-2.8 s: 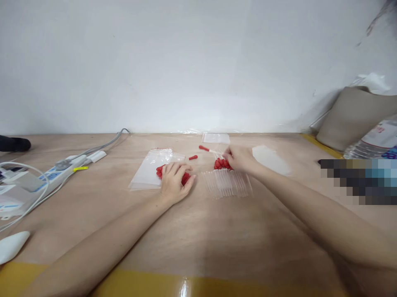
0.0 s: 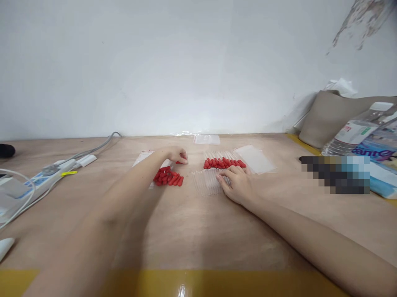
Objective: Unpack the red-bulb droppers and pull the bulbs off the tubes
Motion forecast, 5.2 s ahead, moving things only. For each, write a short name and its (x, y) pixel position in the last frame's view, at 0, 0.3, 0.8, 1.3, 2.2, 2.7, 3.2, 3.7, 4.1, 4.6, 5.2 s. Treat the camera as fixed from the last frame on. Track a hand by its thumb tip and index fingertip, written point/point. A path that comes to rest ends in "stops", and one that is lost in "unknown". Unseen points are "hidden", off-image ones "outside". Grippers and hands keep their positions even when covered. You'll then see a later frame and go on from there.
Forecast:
red rubber bulb: (184, 155) (176, 161) hidden hidden hidden hidden hidden hidden hidden hidden hidden
red rubber bulb: hidden hidden (205, 165) (205, 165) (192, 184) (201, 187) (176, 182) (173, 163) hidden hidden hidden
clear dropper tube: hidden hidden hidden hidden (205, 180) (208, 187) (225, 182) (221, 175) hidden hidden hidden
red rubber bulb: hidden hidden hidden hidden hidden hidden hidden hidden (205, 166) (207, 166) (189, 177)
left hand: (185, 163)/(185, 161) (182, 169)/(181, 166) (195, 162)/(191, 162) (208, 162)/(200, 163) (190, 186)/(188, 185) (200, 191)/(204, 183) (180, 186)/(185, 185) (177, 165)/(176, 160) (192, 166)/(185, 166) (213, 161)/(207, 165) (190, 179)/(186, 182)
right hand: (219, 176)/(219, 177) (219, 176)/(221, 177) (224, 171)/(225, 174) (227, 169)/(229, 173) (212, 185)/(211, 172) (208, 189)/(205, 188) (223, 186)/(219, 184) (225, 178)/(222, 176) (216, 186)/(216, 178) (217, 183)/(218, 178) (221, 178)/(220, 172)

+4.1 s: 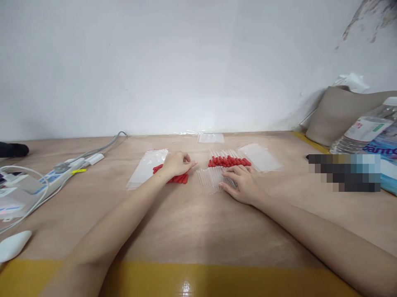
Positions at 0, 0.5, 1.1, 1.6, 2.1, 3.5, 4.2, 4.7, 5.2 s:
red rubber bulb: (210, 163) (212, 164) (195, 174) (203, 181) (205, 184) (174, 158) hidden hidden hidden
clear dropper tube: hidden hidden (208, 165) (214, 181) (214, 184) (229, 170) hidden hidden hidden
red rubber bulb: hidden hidden hidden hidden hidden (210, 163) (210, 163) (210, 163) (196, 172)
left hand: (197, 164)/(190, 164) (217, 159)/(212, 163) (196, 176)/(192, 179) (200, 184)/(199, 187) (206, 184)/(210, 180) (175, 162)/(174, 155) (210, 159)/(205, 161) (215, 157)/(211, 160) (194, 174)/(192, 176)
right hand: (221, 184)/(222, 176) (222, 181)/(223, 175) (227, 176)/(225, 170) (214, 184)/(208, 176) (220, 185)/(208, 182) (232, 172)/(229, 171) (229, 173)/(229, 175) (231, 171)/(231, 175) (226, 176)/(230, 159)

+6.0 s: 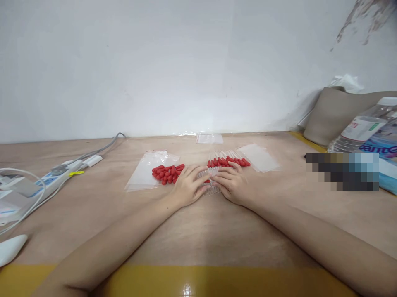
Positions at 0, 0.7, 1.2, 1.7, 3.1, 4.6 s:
red rubber bulb: (207, 181) (189, 177) (166, 157) hidden hidden hidden
clear dropper tube: (215, 182) (232, 175) (226, 172) hidden hidden hidden
red rubber bulb: hidden hidden (209, 165) (209, 165) (197, 175) (186, 174)
clear dropper tube: hidden hidden hidden hidden (211, 172) (228, 184)
left hand: (207, 185)/(211, 177) (193, 178)/(197, 177) (168, 158)/(167, 154) (184, 157)/(183, 157) (200, 176)/(199, 173) (189, 176)/(186, 182)
right hand: (214, 183)/(211, 181) (230, 178)/(226, 177) (228, 170)/(226, 172) (226, 173)/(225, 176) (224, 178)/(226, 165) (230, 185)/(221, 181)

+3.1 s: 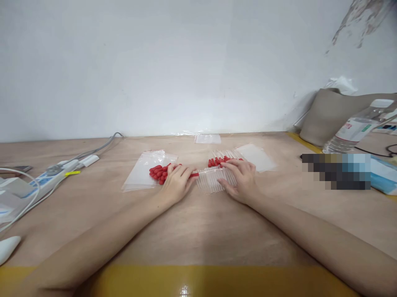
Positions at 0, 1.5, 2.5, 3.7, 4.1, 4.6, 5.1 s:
red rubber bulb: (194, 175) (183, 174) hidden hidden hidden hidden hidden
clear dropper tube: (208, 172) (224, 184) hidden hidden hidden hidden hidden
red rubber bulb: hidden (208, 164) (209, 163) (197, 176) (199, 179) (203, 185) (198, 188)
clear dropper tube: hidden hidden hidden (211, 175) (210, 180) (210, 186) (207, 188)
left hand: (197, 176)/(196, 172) (186, 176)/(184, 182) (207, 165)/(202, 166) (194, 178)/(196, 174) (196, 182)/(199, 178) (203, 186)/(202, 186) (198, 187)/(195, 190)
right hand: (221, 177)/(223, 165) (227, 185)/(218, 181) (221, 191)/(220, 176) (216, 180)/(220, 161) (210, 182)/(208, 178) (210, 186)/(211, 186) (218, 186)/(210, 186)

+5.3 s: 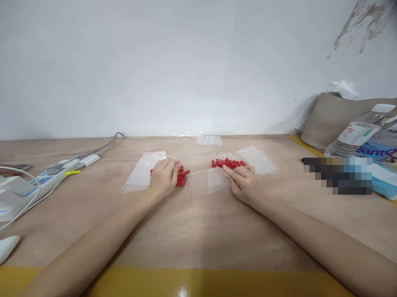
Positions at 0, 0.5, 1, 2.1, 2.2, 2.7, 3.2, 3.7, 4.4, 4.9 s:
red rubber bulb: (178, 167) (170, 162) hidden hidden hidden hidden hidden hidden hidden hidden
red rubber bulb: hidden hidden (214, 163) (221, 162) (220, 163) (196, 181) (200, 182) (203, 188) (185, 177) (161, 156)
clear dropper tube: hidden hidden hidden hidden hidden (212, 174) (211, 182) (211, 189) (220, 173) (215, 177)
left hand: (179, 165)/(182, 168) (171, 159)/(170, 157) (201, 201)/(206, 178) (225, 163)/(217, 164) (223, 160)/(217, 164) (192, 183)/(191, 182) (201, 187)/(203, 176) (204, 188)/(205, 186) (186, 178)/(189, 179) (164, 158)/(163, 152)
right hand: (228, 176)/(221, 171) (227, 176)/(222, 174) (214, 189)/(214, 177) (218, 188)/(214, 176) (218, 186)/(215, 174) (218, 182)/(219, 163) (213, 184)/(211, 181) (210, 190)/(210, 189) (227, 178)/(221, 174) (216, 179)/(216, 177)

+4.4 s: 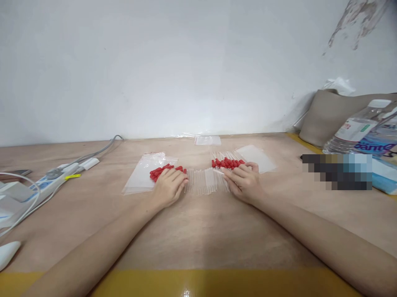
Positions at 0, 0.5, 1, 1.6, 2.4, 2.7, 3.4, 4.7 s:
red rubber bulb: (184, 178) (160, 158) hidden hidden hidden hidden hidden hidden
red rubber bulb: hidden hidden (214, 164) (213, 163) (189, 173) (195, 180) (205, 185) (189, 182)
clear dropper tube: hidden hidden hidden hidden (200, 163) (209, 178) (213, 185) (221, 179)
left hand: (186, 179)/(188, 180) (163, 159)/(162, 154) (156, 155)/(160, 156) (211, 163)/(207, 164) (186, 176)/(188, 173) (192, 183)/(195, 179) (206, 186)/(210, 183) (188, 180)/(190, 181)
right hand: (227, 177)/(220, 174) (216, 179)/(215, 177) (211, 190)/(212, 177) (219, 189)/(218, 179) (219, 183)/(220, 162) (217, 186)/(214, 173) (212, 187)/(210, 184) (225, 183)/(218, 180)

